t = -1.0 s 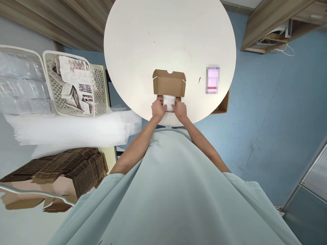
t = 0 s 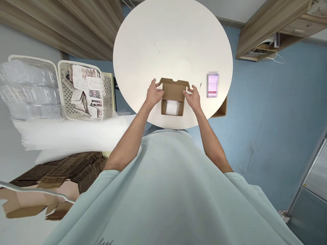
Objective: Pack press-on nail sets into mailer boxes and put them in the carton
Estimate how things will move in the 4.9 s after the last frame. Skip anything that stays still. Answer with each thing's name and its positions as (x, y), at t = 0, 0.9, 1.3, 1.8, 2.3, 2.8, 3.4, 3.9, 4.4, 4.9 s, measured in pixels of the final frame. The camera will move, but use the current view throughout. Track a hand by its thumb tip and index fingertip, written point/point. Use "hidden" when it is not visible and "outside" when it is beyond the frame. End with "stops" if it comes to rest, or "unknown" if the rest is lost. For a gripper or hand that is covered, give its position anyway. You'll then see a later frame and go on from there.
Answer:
brown cardboard mailer box: (173, 98) (173, 105) (173, 107) (174, 109) (174, 107) (177, 110) (180, 110) (179, 109) (180, 114) (186, 129)
left hand: (165, 88)/(157, 76) (161, 114)/(162, 104) (162, 118)/(165, 113) (162, 118)/(162, 110) (163, 116)/(161, 108) (166, 112)/(164, 109) (169, 111)/(168, 107) (169, 110)/(168, 107) (170, 118)/(168, 113) (177, 135)/(176, 131)
right hand: (183, 88)/(190, 82) (184, 115)/(186, 107) (184, 119)/(183, 114) (184, 118)/(183, 115) (182, 114)/(182, 110) (189, 111)/(187, 111) (192, 110)/(190, 106) (191, 108)/(189, 106) (191, 117)/(190, 113) (194, 135)/(194, 131)

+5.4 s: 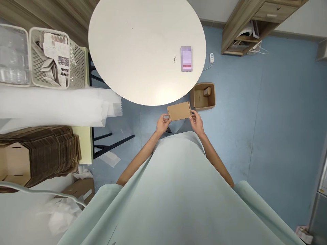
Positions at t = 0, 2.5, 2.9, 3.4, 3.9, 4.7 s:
brown cardboard mailer box: (179, 112) (207, 88) (207, 88) (207, 88) hidden hidden
right hand: (189, 116)/(190, 110) (207, 97)/(205, 96) (216, 97)/(214, 97) (230, 89)/(226, 88) (200, 92)/(197, 90) (104, 79)/(108, 80)

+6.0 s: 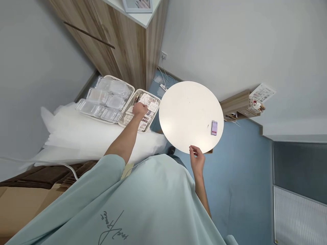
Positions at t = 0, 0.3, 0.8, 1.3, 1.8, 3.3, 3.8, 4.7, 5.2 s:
card of press-on nails: hidden hidden (164, 114) (202, 133) (212, 140) (207, 134) (210, 139) stops
left hand: (147, 106)/(145, 108) (144, 106)/(145, 107) (161, 120)/(159, 122) (201, 138)/(194, 140) (210, 139)/(209, 144) (203, 135)/(195, 130) (209, 140)/(203, 135) (208, 143)/(198, 132) (205, 139)/(197, 135)
right hand: (191, 147)/(189, 147) (192, 148)/(190, 147) (187, 138)/(183, 138) (208, 136)/(204, 138) (221, 136)/(216, 139) (217, 131)/(211, 134) (219, 133)/(214, 137) (213, 133)/(211, 137) (217, 132)/(214, 137)

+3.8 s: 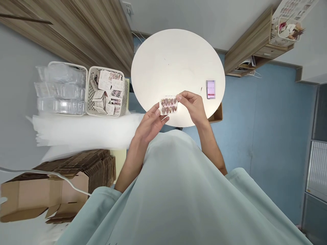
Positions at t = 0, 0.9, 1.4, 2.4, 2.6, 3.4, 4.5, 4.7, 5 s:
card of press-on nails: (169, 105) (167, 104) (169, 105) (160, 108) (159, 109) (167, 104) (174, 108) (176, 106) (183, 105)
left hand: (161, 109)/(165, 103) (169, 112)/(157, 101) (161, 108)/(156, 105) (154, 106)/(165, 106) (152, 105)/(165, 106) (174, 113)/(161, 96) (175, 98)/(172, 104) (181, 101)/(173, 96) (191, 101)/(181, 95)
right hand: (174, 94)/(177, 101) (169, 96)/(175, 103) (173, 92)/(178, 101) (168, 95)/(170, 98) (165, 98)/(171, 105) (168, 98)/(171, 103) (182, 110)/(180, 109) (189, 111)/(185, 109) (196, 110)/(193, 105)

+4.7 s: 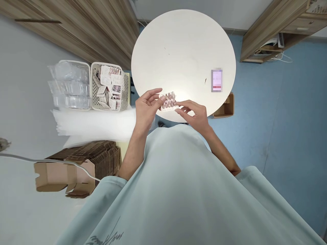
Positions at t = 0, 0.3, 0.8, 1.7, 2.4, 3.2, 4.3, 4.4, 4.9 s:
card of press-on nails: (168, 101) (176, 100) (175, 109) (154, 104) hidden hidden hidden hidden hidden
clear hinged plastic case: hidden hidden hidden hidden hidden (77, 104) (164, 94) (166, 96) (166, 103)
left hand: (167, 98)/(162, 91) (179, 97)/(171, 90) (179, 105)/(171, 102) (136, 109)/(134, 105) (90, 105)/(83, 101) (79, 102)/(77, 100) (165, 97)/(158, 87) (172, 100)/(161, 88) (169, 109)/(162, 93)
right hand: (175, 110)/(174, 106) (186, 107)/(186, 102) (177, 115)/(179, 95) (155, 110)/(152, 95) (112, 108)/(108, 87) (101, 107)/(96, 87) (166, 99)/(168, 96) (168, 101)/(167, 98) (166, 115)/(166, 98)

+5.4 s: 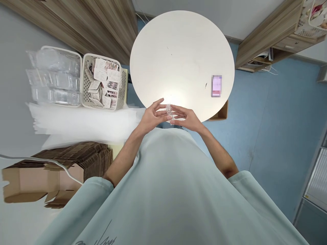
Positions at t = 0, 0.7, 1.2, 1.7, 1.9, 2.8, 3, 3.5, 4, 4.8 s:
card of press-on nails: hidden hidden hidden hidden hidden (162, 106) (168, 104) (177, 102) (175, 112) (170, 117)
clear hinged plastic case: (169, 113) (169, 112) (170, 112) (162, 112) (151, 112) (128, 113) (141, 108) (169, 103) (174, 104) (171, 108)
left hand: (171, 118)/(165, 98) (167, 118)/(163, 99) (165, 116)/(161, 96) (158, 118)/(151, 99) (147, 119)/(139, 101) (125, 121)/(117, 105) (136, 115)/(130, 100) (165, 109)/(160, 91) (170, 111)/(164, 91) (165, 114)/(163, 95)
right hand: (169, 123)/(167, 105) (172, 117)/(172, 110) (174, 105)/(172, 100) (165, 100)/(163, 98) (162, 96)/(161, 97) (165, 107)/(165, 105) (171, 105)/(173, 104) (184, 104)/(186, 99) (180, 112)/(181, 108) (183, 101)/(183, 99)

